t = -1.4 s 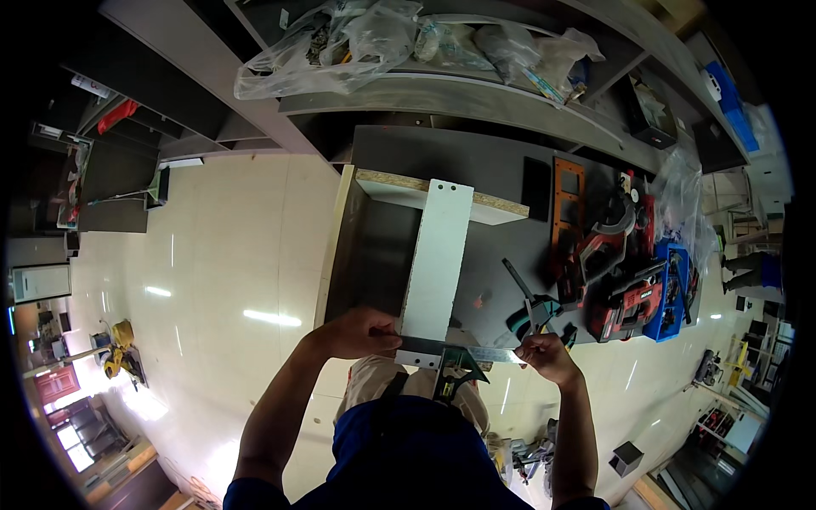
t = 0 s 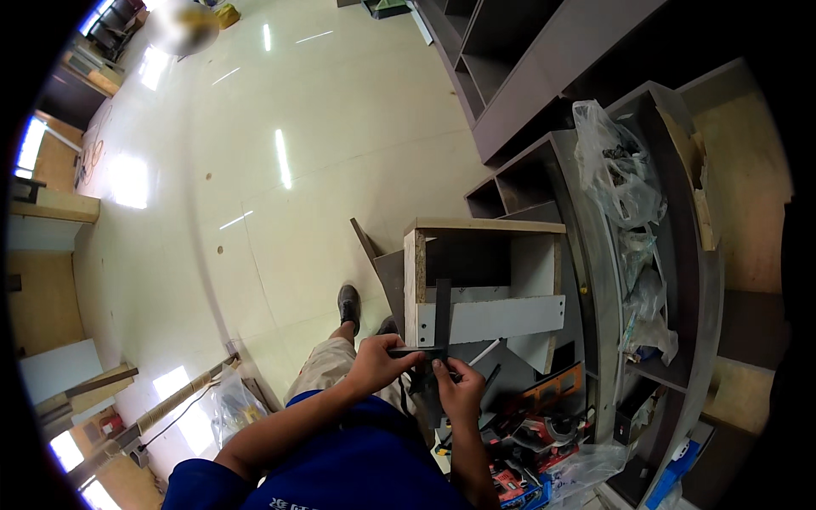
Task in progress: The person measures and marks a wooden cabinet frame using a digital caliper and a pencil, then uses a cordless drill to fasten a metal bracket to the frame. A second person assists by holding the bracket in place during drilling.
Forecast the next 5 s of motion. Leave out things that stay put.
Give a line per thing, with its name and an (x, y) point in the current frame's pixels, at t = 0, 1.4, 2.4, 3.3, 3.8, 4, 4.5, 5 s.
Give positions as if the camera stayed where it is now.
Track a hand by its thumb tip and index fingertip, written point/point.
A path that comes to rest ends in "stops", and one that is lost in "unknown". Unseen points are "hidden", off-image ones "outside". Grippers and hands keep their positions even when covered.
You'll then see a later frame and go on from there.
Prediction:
white pen: (483, 353) (477, 277) (485, 279) (486, 280) (500, 287) stops
left hand: (421, 356)/(407, 358) (418, 357)/(411, 337) (420, 363)/(415, 337) (423, 361)/(415, 339) (422, 361)/(414, 339) (422, 361)/(415, 338) (421, 360)/(412, 340) (419, 359)/(401, 345)
right hand: (436, 362)/(441, 361) (435, 321)/(450, 298) (435, 323)/(452, 298) (445, 320)/(454, 297) (460, 319)/(473, 283) (474, 306)/(479, 276) (459, 315)/(470, 283) (431, 335)/(468, 276)

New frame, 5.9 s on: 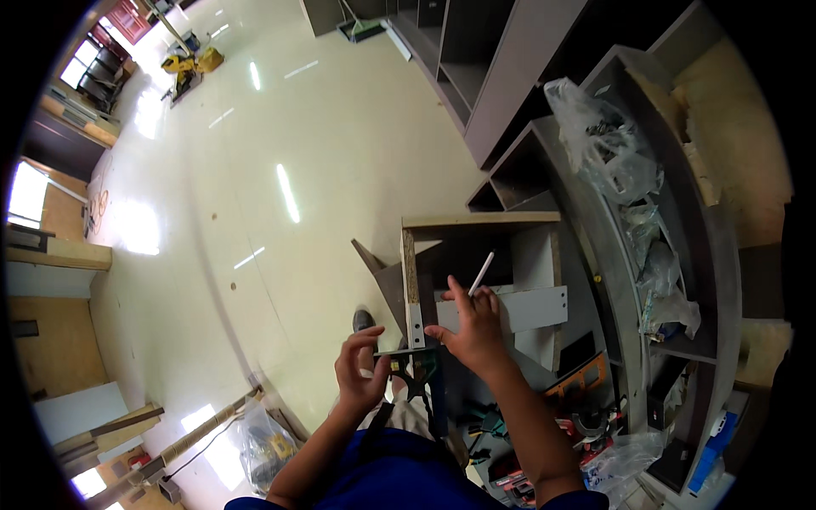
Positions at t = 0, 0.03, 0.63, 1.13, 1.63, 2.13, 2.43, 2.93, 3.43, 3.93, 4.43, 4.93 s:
white pen: (479, 277) (478, 277) (474, 261) (388, 318) (396, 324) (389, 323) (389, 332) (386, 355) (359, 323) (368, 309) (367, 320) (366, 312)
left hand: (389, 352)/(376, 336) (393, 351)/(382, 335) (475, 275)/(459, 270) (403, 334)/(384, 334) (416, 352)/(404, 340) (409, 348)/(394, 343) (407, 356)/(393, 351) (408, 369)/(399, 350) (359, 323)/(365, 346) (362, 316)/(368, 304) (369, 340)/(387, 335) (361, 315)/(375, 314)
right hand: (427, 330)/(451, 277) (427, 329)/(451, 276) (424, 322)/(445, 273) (427, 322)/(428, 290) (423, 348)/(429, 297) (421, 348)/(429, 294) (419, 353)/(426, 298) (424, 364)/(428, 306) stops

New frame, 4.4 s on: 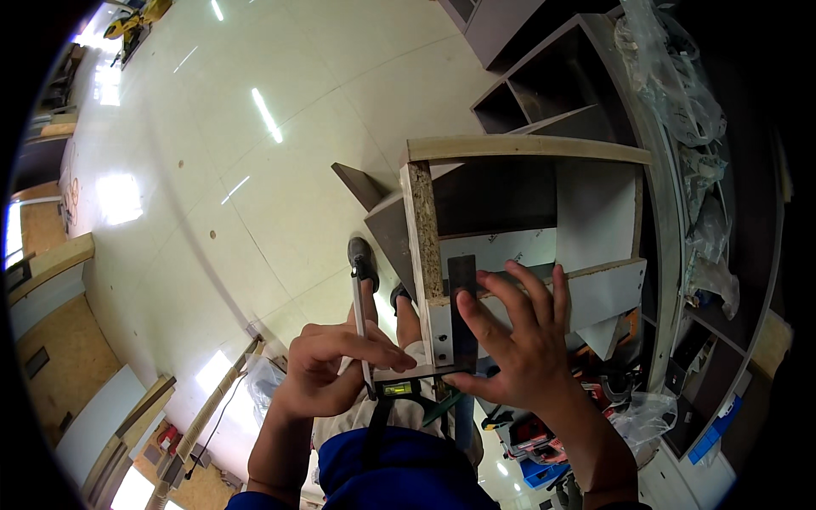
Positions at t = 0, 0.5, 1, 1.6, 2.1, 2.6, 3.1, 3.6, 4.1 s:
white pen: (362, 334) (357, 336) (381, 333) (381, 335) (380, 337) (380, 332) (388, 348) (389, 332) (397, 357)
left hand: (368, 363)/(397, 365) (349, 354)/(374, 331) (414, 330)/(401, 323) (417, 327)/(400, 322) (418, 331)/(412, 327) (413, 321)/(406, 321) (425, 353)/(420, 351) (422, 331)/(417, 328) (429, 360)/(425, 355)

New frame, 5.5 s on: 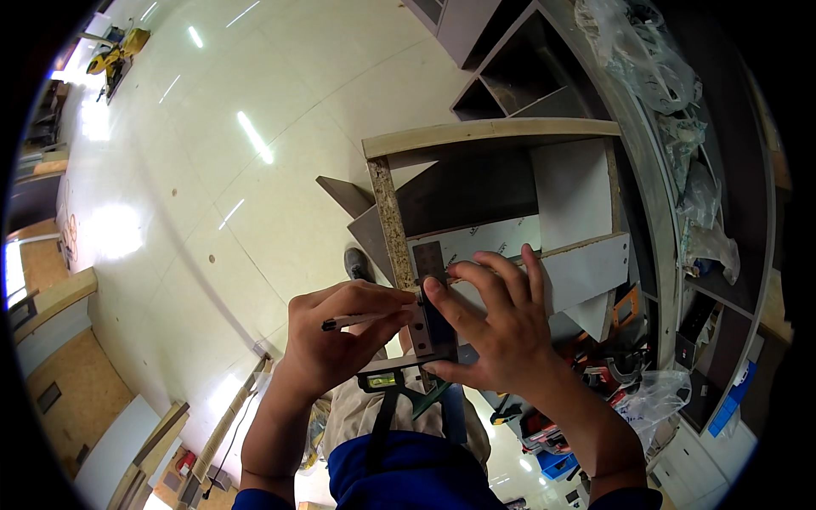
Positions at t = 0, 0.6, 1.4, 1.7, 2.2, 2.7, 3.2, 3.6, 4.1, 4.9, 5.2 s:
combination square with green head and steel blade: (439, 360) (439, 359) (442, 361) (443, 358) (447, 338) (478, 409) (470, 419) (494, 415) (570, 391) (499, 358) (548, 300)
white pen: (366, 317) (358, 325) (385, 332) (367, 349) (369, 334) (401, 430) (407, 451) (363, 313) (427, 249) (528, 252) (533, 216)
left hand: (405, 320)/(399, 305) (402, 326)/(393, 315) (416, 338)/(414, 327) (400, 351)/(393, 343) (394, 345)/(394, 341) (435, 428)/(426, 420) (435, 473)/(416, 449) (409, 349)/(387, 333) (441, 273)/(453, 278) (530, 305)/(503, 313) (552, 243)/(531, 249)
right hand: (436, 365)/(425, 284) (437, 366)/(426, 284) (442, 361)/(428, 283) (439, 355)/(433, 277) (441, 345)/(446, 268) (472, 416)/(494, 375) (464, 391)/(493, 352) (514, 385)/(567, 334) (570, 390)/(599, 366) (514, 325)/(481, 315) (553, 326)/(541, 299)

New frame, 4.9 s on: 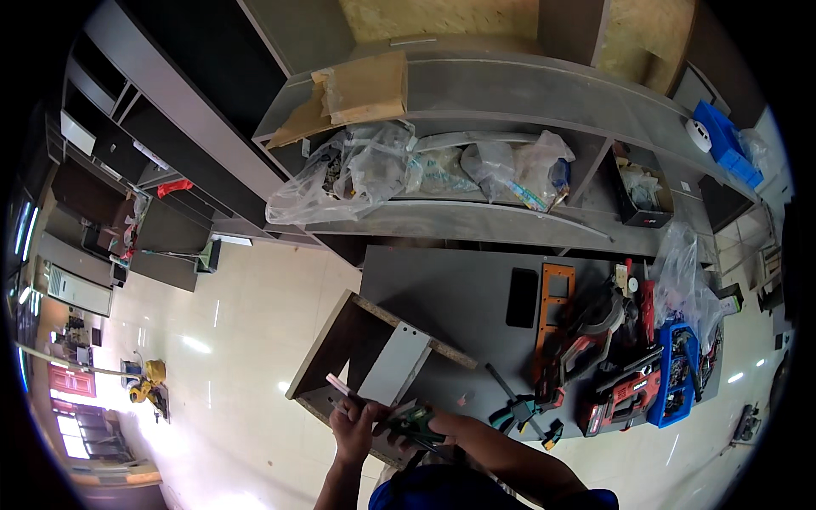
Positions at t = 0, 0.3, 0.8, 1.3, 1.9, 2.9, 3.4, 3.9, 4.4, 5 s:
combination square with green head and steel blade: (414, 427) (426, 378) (431, 378) (434, 372) (437, 371) (441, 373) (441, 367) (441, 362) (438, 357) (445, 357)
white pen: (343, 389) (356, 365) (375, 354) (380, 354) (392, 358) (410, 351) (411, 340) (509, 308) (511, 319) (502, 319)
left hand: (372, 402)/(357, 414) (382, 361)/(368, 377) (404, 360)/(379, 350) (408, 361)/(386, 352) (416, 366)/(390, 356) (427, 363)/(396, 357) (430, 362)/(395, 352) (432, 361)/(397, 354) stops
right hand: (398, 410)/(382, 417) (435, 389)/(430, 377) (450, 392)/(454, 377) (458, 384)/(467, 363) (461, 391)/(471, 359) (413, 359)/(412, 351) (423, 331)/(428, 331) (516, 288)/(521, 309) (517, 291)/(516, 301) (497, 284)/(491, 290)

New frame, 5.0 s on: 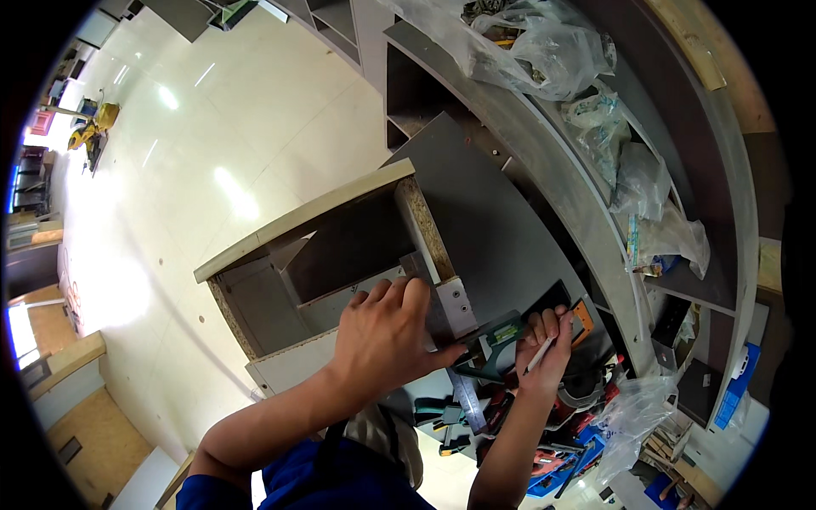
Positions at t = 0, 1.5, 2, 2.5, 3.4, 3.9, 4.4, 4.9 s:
white pen: (541, 353) hidden (602, 320) (551, 292) (516, 295) (512, 282) (496, 280) (494, 279)
left hand: (450, 345)/(413, 308) (467, 347)/(423, 308) (465, 345)/(423, 308) (464, 346)/(425, 298) (460, 348)/(431, 303) (451, 348)/(427, 302) stops
right hand: (569, 314)/(555, 311) (493, 337)/(487, 336) (622, 317)/(596, 303) (558, 295)/(567, 253) (517, 308)/(512, 281) (503, 291)/(498, 277) (485, 290)/(481, 274) (483, 291)/(477, 273)

